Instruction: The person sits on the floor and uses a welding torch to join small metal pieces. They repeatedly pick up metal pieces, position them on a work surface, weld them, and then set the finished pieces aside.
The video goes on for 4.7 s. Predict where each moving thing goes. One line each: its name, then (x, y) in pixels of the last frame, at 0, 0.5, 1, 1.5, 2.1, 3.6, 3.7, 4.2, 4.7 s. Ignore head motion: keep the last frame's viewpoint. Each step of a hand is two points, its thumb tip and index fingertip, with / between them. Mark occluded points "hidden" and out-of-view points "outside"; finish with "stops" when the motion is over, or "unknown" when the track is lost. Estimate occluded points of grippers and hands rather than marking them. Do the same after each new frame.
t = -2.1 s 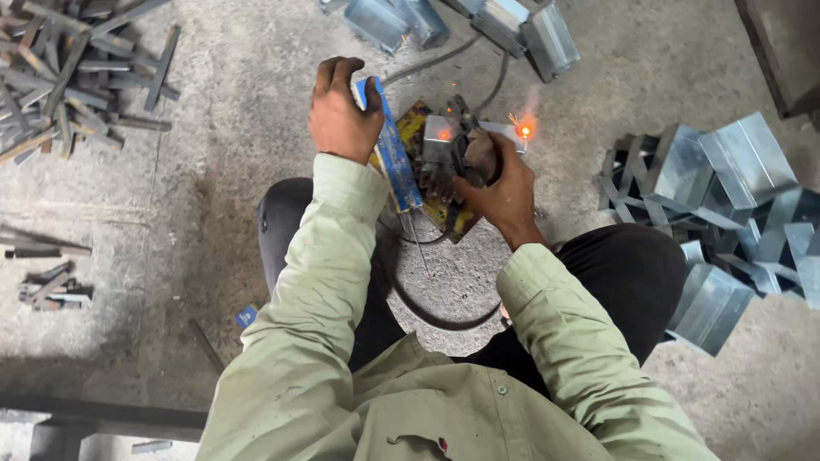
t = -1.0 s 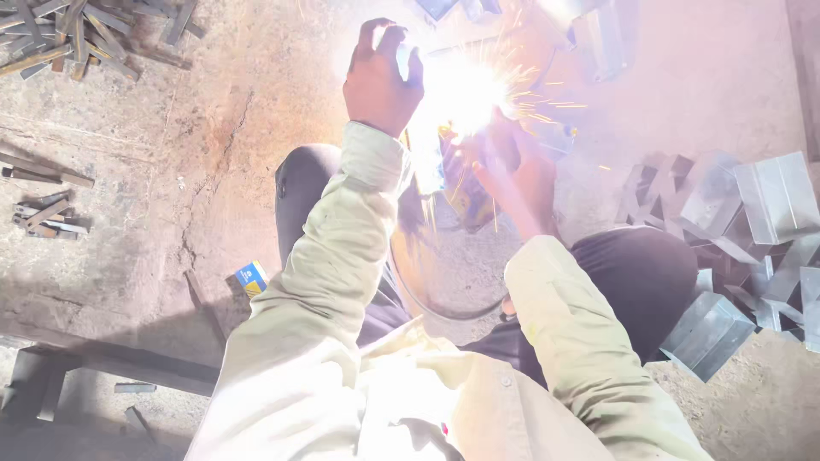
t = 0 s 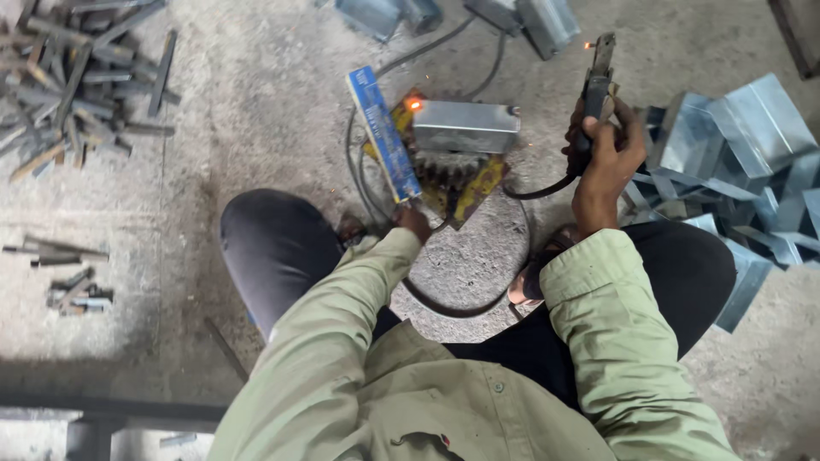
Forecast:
welding electrode holder: (593, 102) (647, 148) (670, 142) (669, 141) (602, 140) (532, 138) (533, 142) (651, 160) (659, 159)
long welding rod: hidden hidden hidden hidden (427, 113) (416, 73) (447, 72) (605, 11) (629, 23)
left hand: (421, 229)/(416, 229) (397, 236)/(395, 233) (450, 290)/(453, 292) (439, 230)/(441, 225) (442, 105)/(452, 78) (401, 95)/(414, 53) (406, 76)/(416, 40) (441, 134)/(443, 107) (425, 104)/(430, 93)
right hand: (593, 121)/(605, 97) (646, 149)/(647, 148) (627, 166)/(669, 142) (632, 152)/(650, 133) (594, 161)/(633, 129) (510, 175)/(535, 128) (507, 179)/(530, 138) (616, 175)/(643, 154) (635, 165)/(663, 158)

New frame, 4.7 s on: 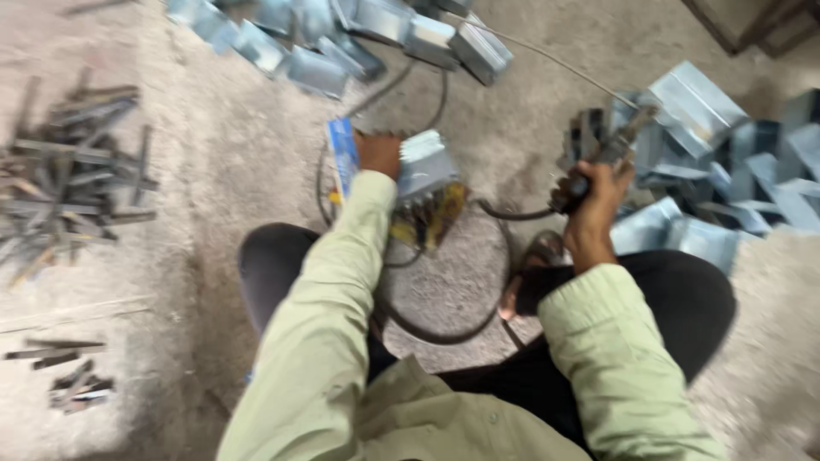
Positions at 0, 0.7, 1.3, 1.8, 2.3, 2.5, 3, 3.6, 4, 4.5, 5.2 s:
welding electrode holder: (602, 160) (522, 233) (478, 247) (500, 224) (521, 210) (506, 218) (508, 217) (597, 202) (587, 201) stops
long welding rod: (545, 55) (474, 204) (443, 219) (462, 201) (479, 188) (465, 196) (465, 195) (517, 128) (503, 129) (521, 125) (512, 129)
folded galvanized metal box: (418, 165) (401, 135) (403, 136) stops
left hand: (392, 152)/(395, 141) (401, 160)/(396, 133) (406, 176)/(405, 163) (413, 163)/(407, 153) (415, 160)/(410, 152) (414, 162)/(408, 153) (416, 167)/(409, 150) (417, 164)/(411, 158) (418, 170)/(409, 162) (417, 164)/(412, 155) (420, 171)/(415, 165)
right hand: (582, 168)/(606, 159) (517, 268)/(536, 207) (483, 285)/(485, 224) (493, 256)/(511, 205) (508, 242)/(533, 194) (497, 251)/(518, 198) (500, 248)/(511, 207) (565, 233)/(616, 177) (552, 232)/(600, 171) (554, 227)/(611, 174) (550, 225)/(603, 171)

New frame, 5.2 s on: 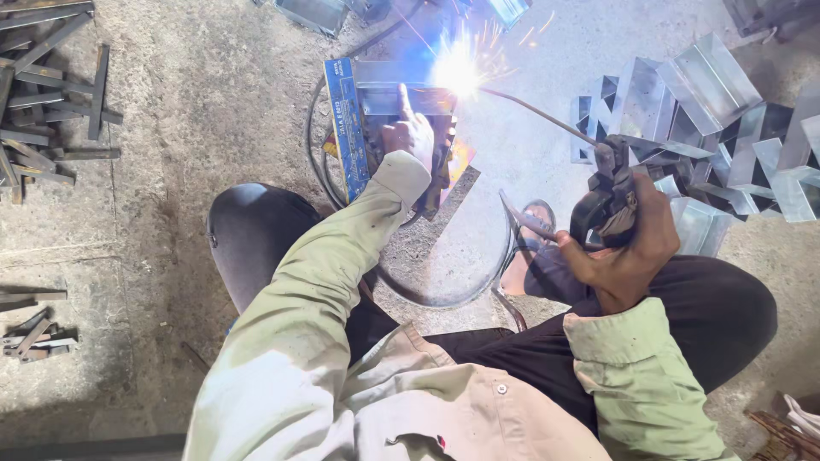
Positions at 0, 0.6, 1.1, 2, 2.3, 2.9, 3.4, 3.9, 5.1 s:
welding electrode holder: (607, 200) (542, 212) (482, 210) (481, 202) (480, 203) (466, 204) (638, 197) (742, 260) (778, 215)
long welding rod: (538, 113) (481, 137) (409, 144) (410, 138) (400, 136) (481, 82) (566, 26) (735, 71) outside
folded galvanized metal box: (405, 87) (402, 100) (414, 103) (411, 105) (413, 104) (404, 108) (395, 112) (399, 115) hidden
left hand: (413, 133)/(408, 126) (416, 134)/(401, 119) (433, 156)/(420, 136) (427, 155)/(417, 143) (433, 153)/(419, 138) (421, 151)/(414, 141) (413, 108)/(409, 94) (375, 105)/(360, 109) (626, 241)/(655, 220)
right hand: (562, 226)/(633, 177) (506, 243)/(561, 182) (458, 241)/(492, 182) (459, 238)/(492, 175) (458, 236)/(491, 175) (436, 236)/(473, 173) (566, 215)/(662, 180) (715, 269)/(761, 243) (744, 243)/(780, 203)

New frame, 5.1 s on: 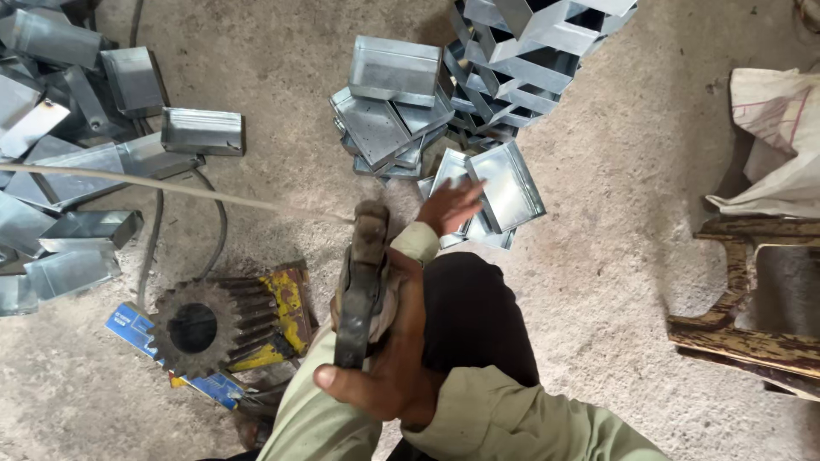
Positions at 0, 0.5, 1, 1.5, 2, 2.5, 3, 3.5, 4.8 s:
welding electrode holder: (363, 284) (356, 310) (312, 326) (267, 386) (267, 378) (272, 381) (267, 380) (323, 276) (261, 396)
long welding rod: (173, 188) (181, 247) (188, 293) (146, 372) (155, 364) (150, 366) (155, 367) (210, 275) (153, 379)
folded galvanized metal box: (451, 190) (441, 207) (206, 331) (153, 357) (143, 365) (143, 365) (143, 365) (146, 361) (108, 399)
left hand: (458, 216)/(460, 183) (440, 236)/(439, 191) (228, 342)/(190, 313) (141, 363)/(84, 349) (39, 401)/(5, 401) (31, 409)/outside (34, 408)/(10, 406) (150, 368)/(127, 353) (73, 381)/(54, 383)
right hand: (327, 367)/(377, 250) (329, 379)/(362, 273) (298, 368)/(315, 306) (278, 409)/(253, 367) (281, 403)/(254, 366) (281, 406)/(257, 366) (280, 408)/(253, 363) (308, 306)/(327, 247) (278, 413)/(240, 384)

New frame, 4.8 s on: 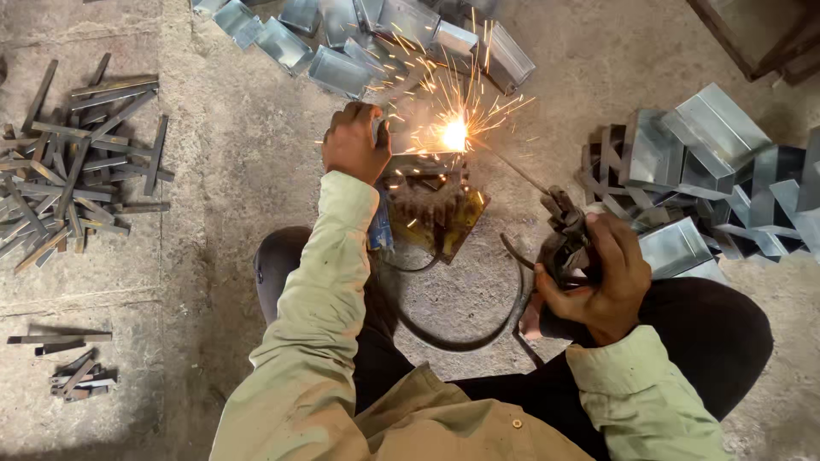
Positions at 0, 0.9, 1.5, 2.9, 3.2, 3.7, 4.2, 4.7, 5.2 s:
welding electrode holder: (569, 241) (573, 233) (566, 230) (485, 212) (488, 212) (485, 212) (550, 194) (592, 195) (615, 204)
long welding rod: (510, 165) (511, 155) (507, 157) (419, 161) (419, 163) (413, 161) (463, 130) (516, 98) (549, 101)
left hand: (386, 126)/(378, 116) (367, 123)/(361, 109) (369, 121)/(361, 111) (294, 112)/(279, 97) (290, 113)/(277, 99) (290, 114)/(278, 100) (281, 112)/(262, 91) (427, 155)/(426, 132) (395, 133)/(391, 114)
right hand: (543, 265)/(590, 218) (547, 255)/(596, 208) (542, 255)/(589, 206) (473, 242)/(495, 186) (476, 240)/(501, 188) (471, 242)/(495, 188) (515, 222)/(571, 175) (546, 226)/(622, 180) (561, 227)/(651, 185)

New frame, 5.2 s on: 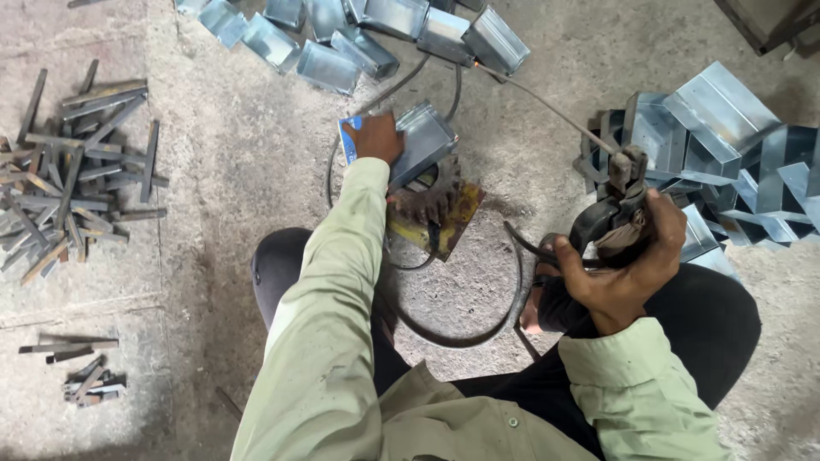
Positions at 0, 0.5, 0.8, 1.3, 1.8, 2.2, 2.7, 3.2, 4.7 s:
welding electrode holder: (616, 211) (596, 216) (585, 223) (574, 215) (579, 216) (578, 212) (588, 210) (563, 205) (454, 182)
long welding rod: (548, 104) (524, 133) (520, 136) (521, 142) (518, 138) (527, 143) (525, 132) (493, 123) (391, 131)
folded galvanized metal box: (418, 143) (416, 127) (420, 121) (420, 121) (424, 120) (425, 119) (422, 124) stops
left hand: (395, 131)/(390, 111) (412, 152)/(412, 133) (413, 150)/(414, 118) (418, 154)/(421, 122) (423, 151)/(424, 126) (423, 157)/(427, 127) (425, 153)/(424, 130) (432, 156)/(430, 127) (435, 146)/(435, 137)
right hand: (561, 234)/(653, 193) (557, 241)/(628, 193) (550, 247)/(612, 195) (545, 240)/(598, 189) (550, 241)/(605, 191) (547, 238)/(600, 190) (554, 239)/(605, 192) (531, 233)/(587, 179) (444, 212)/(461, 156)

